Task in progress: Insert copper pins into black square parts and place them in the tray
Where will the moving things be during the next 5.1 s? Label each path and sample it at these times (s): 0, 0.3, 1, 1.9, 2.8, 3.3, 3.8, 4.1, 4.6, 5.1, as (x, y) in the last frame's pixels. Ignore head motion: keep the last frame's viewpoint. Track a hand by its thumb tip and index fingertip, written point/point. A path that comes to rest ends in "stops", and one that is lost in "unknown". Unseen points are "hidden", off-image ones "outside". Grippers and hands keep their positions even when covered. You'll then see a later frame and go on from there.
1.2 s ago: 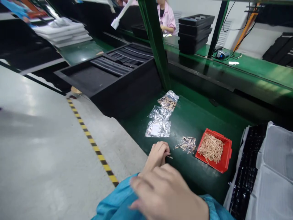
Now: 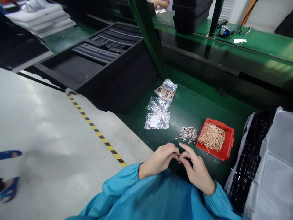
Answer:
black square plastic part: hidden hidden hidden hidden outside outside outside (201, 141) (199, 148) (201, 148)
small copper pin: (179, 158) (179, 159) (185, 153) (204, 158) (197, 172) (203, 165) (209, 157) (212, 152) (204, 149) (205, 149)
left hand: (180, 157)/(179, 156) (179, 157)/(179, 157) (187, 155)/(188, 156) (206, 162)/(210, 130) (226, 119)/(223, 116) outside outside (211, 142)/(200, 133) (203, 149)/(203, 145) (204, 149)/(205, 144)
right hand: (183, 158)/(178, 145) (182, 160)/(178, 148) (189, 156)/(188, 137) (208, 155)/(203, 143) (208, 171)/(194, 160) unknown

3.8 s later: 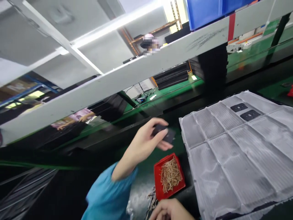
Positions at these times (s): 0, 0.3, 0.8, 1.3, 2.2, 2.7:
black square plastic part: (164, 133) (132, 200) (133, 209) (136, 205) (138, 204) (134, 199)
small copper pin: (145, 206) (145, 198) (134, 206) (139, 202) (134, 202) (132, 202)
left hand: (173, 129)/(170, 126) (132, 195)/(136, 190) (135, 206)/(142, 198) (139, 203)/(145, 195) (132, 202)/(141, 199) (123, 204)/(131, 203)

